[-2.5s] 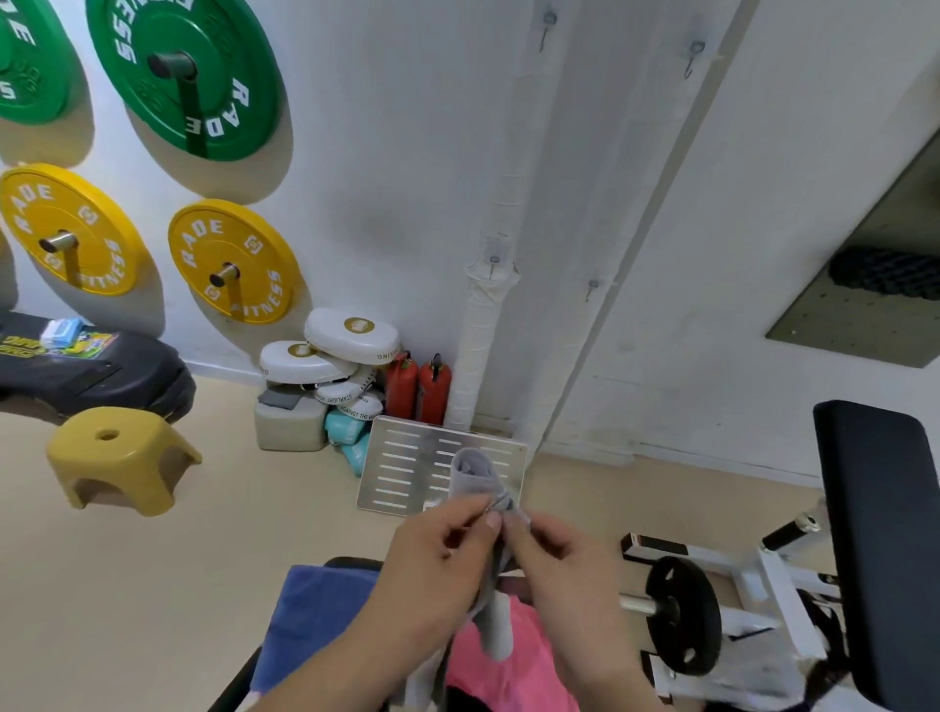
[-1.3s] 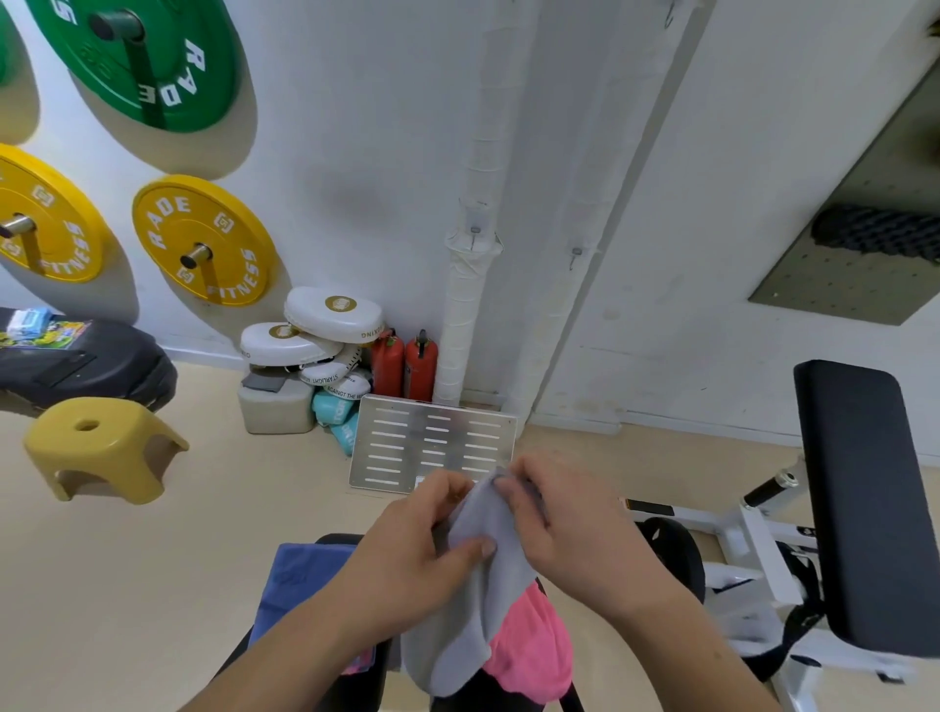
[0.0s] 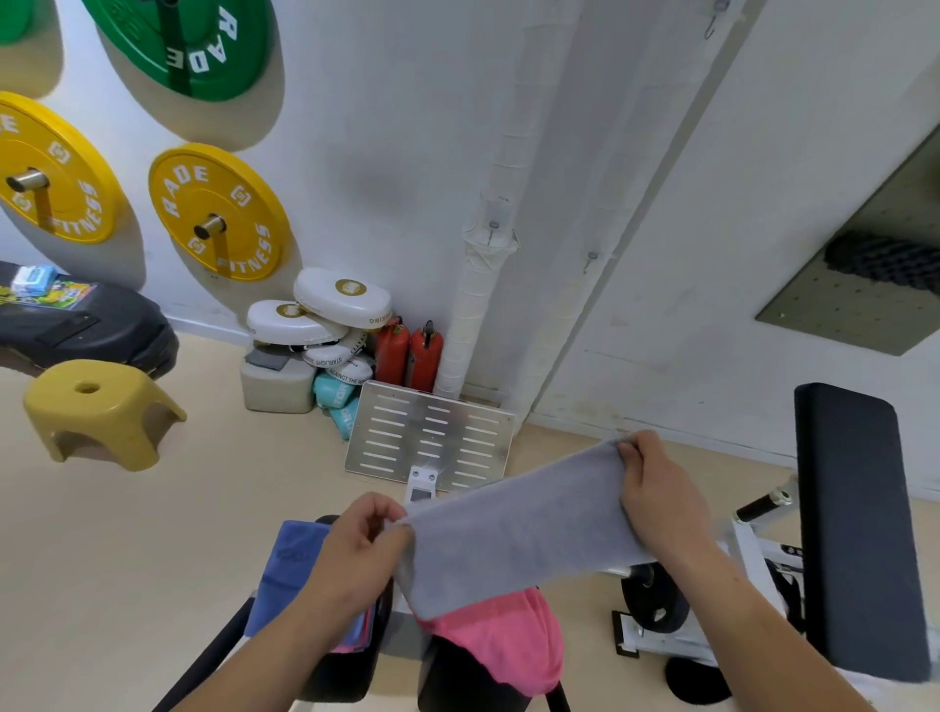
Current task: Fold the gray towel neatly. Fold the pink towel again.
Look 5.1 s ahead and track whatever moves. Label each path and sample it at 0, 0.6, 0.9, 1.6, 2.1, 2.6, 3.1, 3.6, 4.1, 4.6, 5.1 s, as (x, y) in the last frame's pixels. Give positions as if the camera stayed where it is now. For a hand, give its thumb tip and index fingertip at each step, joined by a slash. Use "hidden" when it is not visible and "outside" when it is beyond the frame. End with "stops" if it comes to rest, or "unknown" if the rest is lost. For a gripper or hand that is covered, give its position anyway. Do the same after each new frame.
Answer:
gray towel: (517, 529) (388, 592) (340, 613) (330, 612) (308, 558) (313, 563) (317, 573) stops
pink towel: (507, 636) (507, 636) (507, 636) (507, 636) (507, 636) (507, 636) (507, 636) (480, 592) (490, 609) (501, 620) (551, 587)
left hand: (406, 533)/(406, 530) (351, 528)/(328, 550) (354, 555)/(361, 549) (306, 599)/(297, 561) (269, 564)/(275, 563) (286, 586)/(309, 536) (301, 610)/(311, 547) (460, 619)/(466, 605) (473, 610)/(473, 615) (510, 561)/(506, 562) (575, 562)/(570, 557)
right hand: (628, 446)/(624, 459) (451, 520)/(447, 545) (364, 550)/(355, 575) (363, 554)/(356, 553) (344, 536)/(361, 509) (328, 587)/(341, 524) (312, 612)/(344, 530) (492, 618)/(489, 596) (545, 645)/(536, 621) (539, 580)/(538, 594) (609, 529)/(619, 533)

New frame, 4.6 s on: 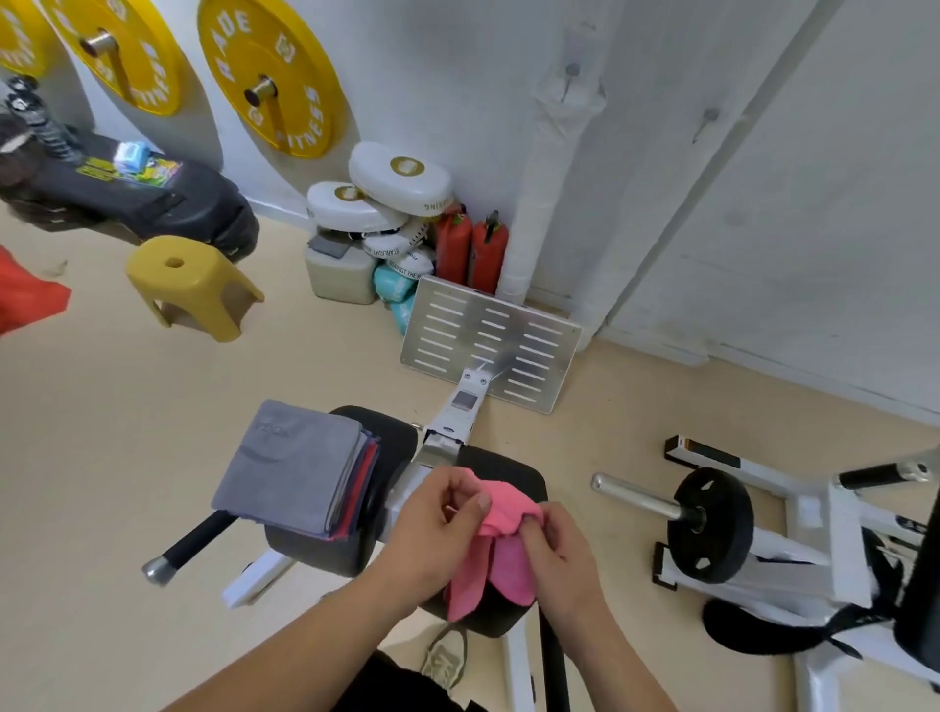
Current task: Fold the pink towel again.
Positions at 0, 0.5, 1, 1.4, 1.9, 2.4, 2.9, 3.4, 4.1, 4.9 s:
pink towel: (496, 540) (556, 536) (531, 559) (552, 517) (587, 549) (605, 530) (628, 492) (560, 612) (536, 629) (545, 587)
left hand: (486, 493)/(481, 493) (542, 520)/(534, 514) (582, 547)/(609, 541) (455, 382)/(472, 391) (441, 376)/(453, 398) (477, 417)/(512, 379) (510, 399)/(475, 439) (606, 543)/(633, 553) (597, 553)/(629, 541) (582, 460)/(624, 477)
right hand: (524, 518)/(517, 535) (616, 483)/(630, 490) (592, 513)/(546, 514) (711, 532)/(688, 512) (818, 544)/(786, 530) (804, 534)/(819, 485) (886, 568)/(867, 570) (627, 543)/(597, 539) (592, 561)/(574, 547) (588, 575)/(603, 548)

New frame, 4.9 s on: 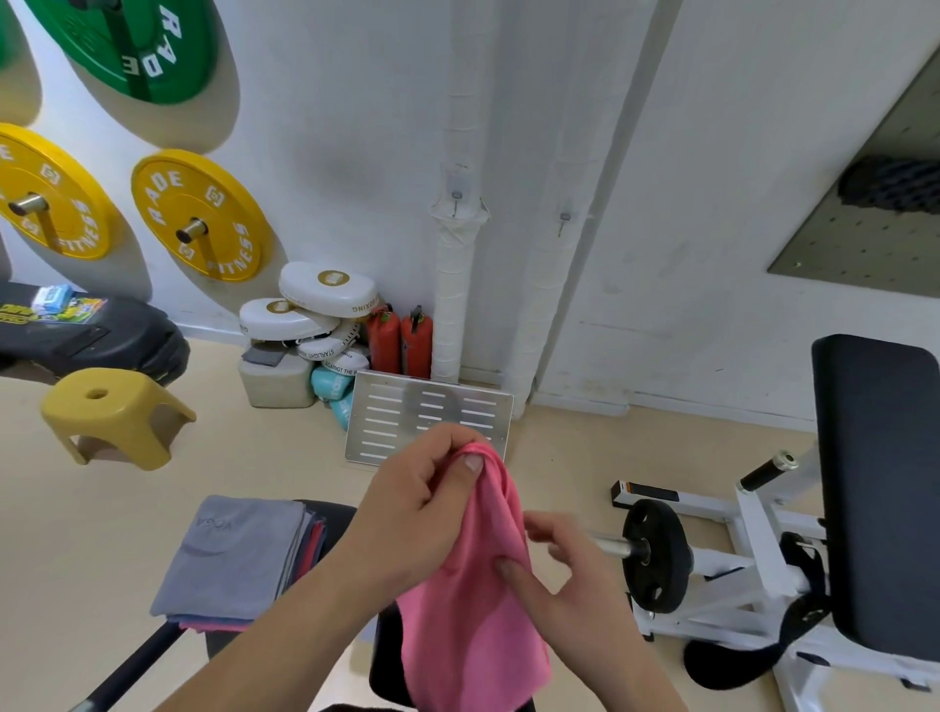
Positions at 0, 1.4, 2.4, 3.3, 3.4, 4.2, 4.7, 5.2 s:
pink towel: (473, 590) (531, 509) (460, 574) (476, 572) (473, 570) (362, 501) (353, 525) (459, 497)
left hand: (466, 456)/(493, 457) (431, 500)/(418, 518) (503, 484)/(511, 481) (460, 449)/(473, 444) (453, 449)/(466, 443) (362, 416)/(370, 409) (359, 408)/(370, 406) (412, 447)/(424, 443)
right hand: (500, 563)/(505, 534) (691, 444)/(679, 451) (505, 505)/(502, 501) (533, 577)/(537, 559) (526, 540)/(531, 533) (429, 523)/(428, 515) (408, 516)/(432, 541) (584, 515)/(597, 520)

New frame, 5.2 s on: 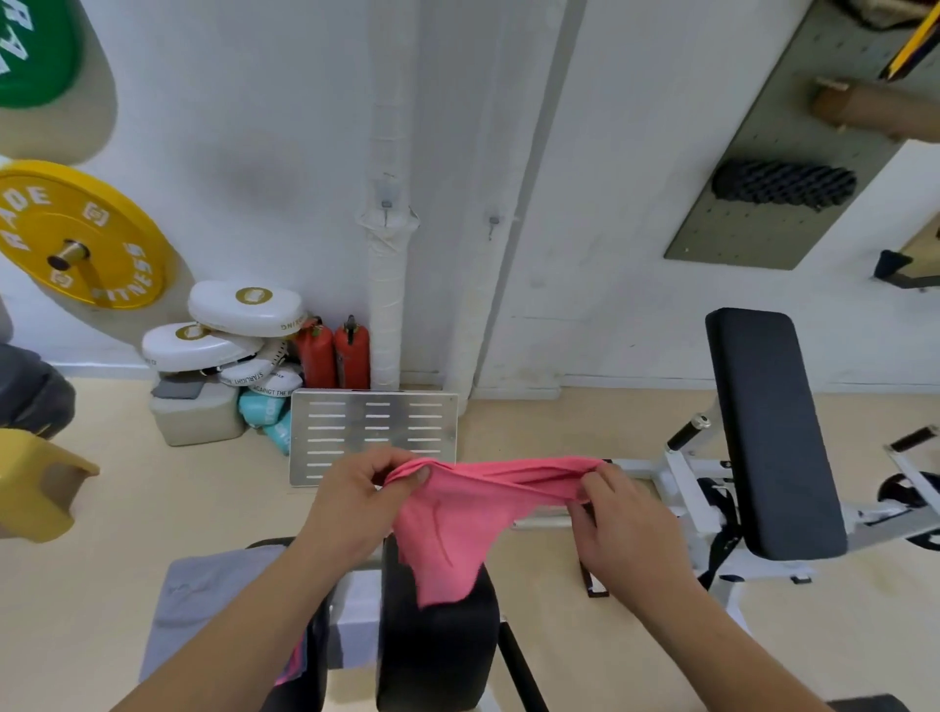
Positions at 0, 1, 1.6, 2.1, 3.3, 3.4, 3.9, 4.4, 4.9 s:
pink towel: (470, 511) (474, 510) (479, 510) (477, 490) (450, 562) (451, 562) (477, 540) (492, 538) (480, 575)
left hand: (420, 472)/(434, 467) (441, 474)/(459, 481) (383, 425)/(407, 437) (374, 421)/(394, 433) (449, 497)/(484, 475) (451, 492)/(464, 470) (421, 589)/(431, 530) (415, 601)/(412, 602) (375, 554)/(370, 559)
right hand: (579, 505)/(590, 506) (598, 490)/(604, 500) (611, 459)/(601, 460) (610, 459)/(598, 459) (457, 505)/(449, 454) (459, 495)/(449, 476) (549, 417)/(550, 432) (579, 429)/(575, 443) (593, 485)/(584, 498)

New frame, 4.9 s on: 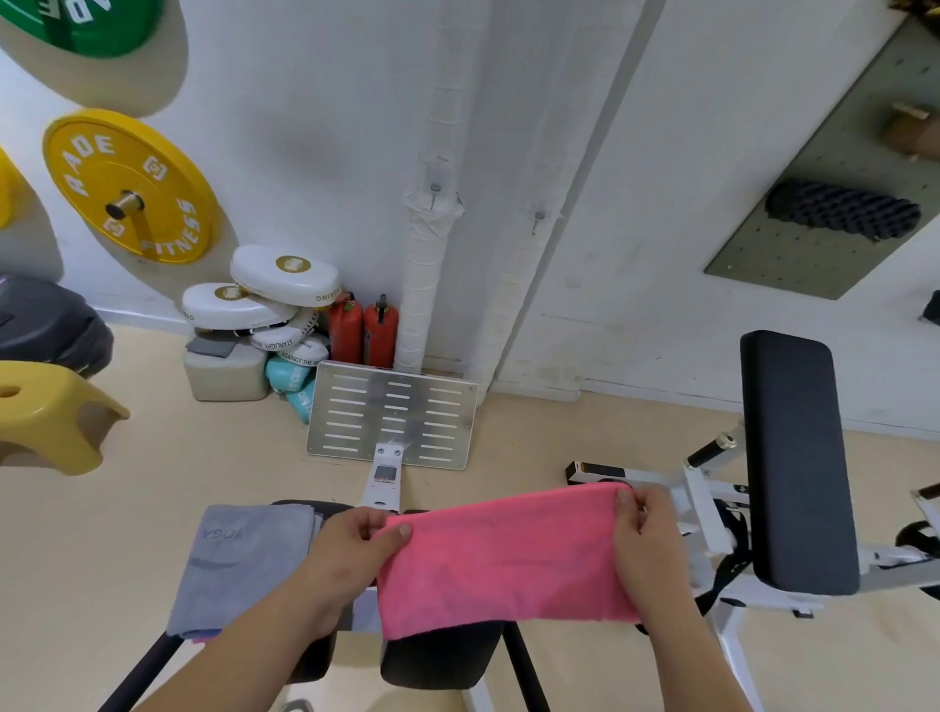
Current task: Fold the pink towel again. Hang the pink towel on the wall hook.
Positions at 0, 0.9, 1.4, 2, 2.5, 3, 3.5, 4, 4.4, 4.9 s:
pink towel: (507, 561) (341, 587) (351, 637) outside outside outside outside outside (26, 33) outside
left hand: (406, 526)/(400, 531) (352, 529)/(354, 525) (348, 531)/(385, 555) outside outside outside outside outside (18, 12)/outside outside
right hand: (627, 488)/(617, 500) (364, 535)/(360, 540) (372, 570)/(373, 576) outside outside outside outside outside (49, 32)/outside outside

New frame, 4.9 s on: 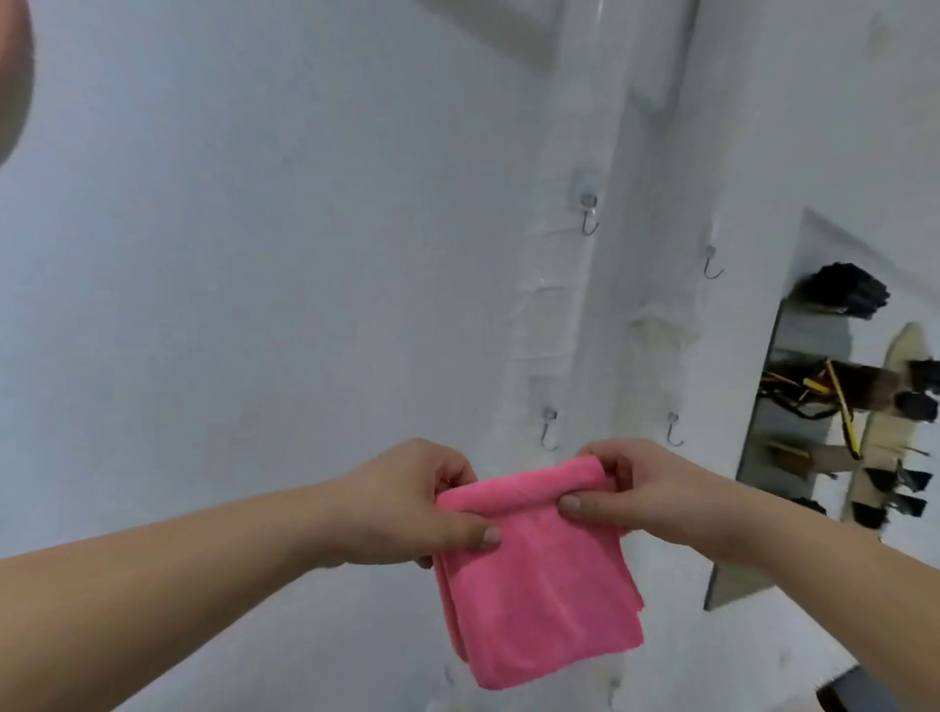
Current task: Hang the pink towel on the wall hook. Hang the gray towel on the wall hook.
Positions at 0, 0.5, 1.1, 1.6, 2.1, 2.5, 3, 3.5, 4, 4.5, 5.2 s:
pink towel: (539, 573) (572, 285) (601, 245) (605, 256) (594, 253) (595, 251) (591, 253) (599, 243) (591, 244) (591, 244) hidden
left hand: (500, 536)/(479, 520) (538, 252)/(531, 247) (566, 212)/(568, 203) (574, 218)/(600, 222) (590, 243)/(590, 221) (579, 242)/(588, 238) (578, 243)/(585, 242) (582, 223)/(590, 206) (549, 219)/(542, 193) (562, 413)/(571, 417) outside
right hand: (561, 510)/(564, 500) (607, 254)/(602, 252) (613, 220)/(620, 220) (606, 235)/(611, 237) (591, 237)/(598, 220) (600, 242)/(596, 218) (603, 249)/(591, 229) (624, 235)/(602, 209) (623, 208)/(608, 195) (604, 424)/(601, 418) outside

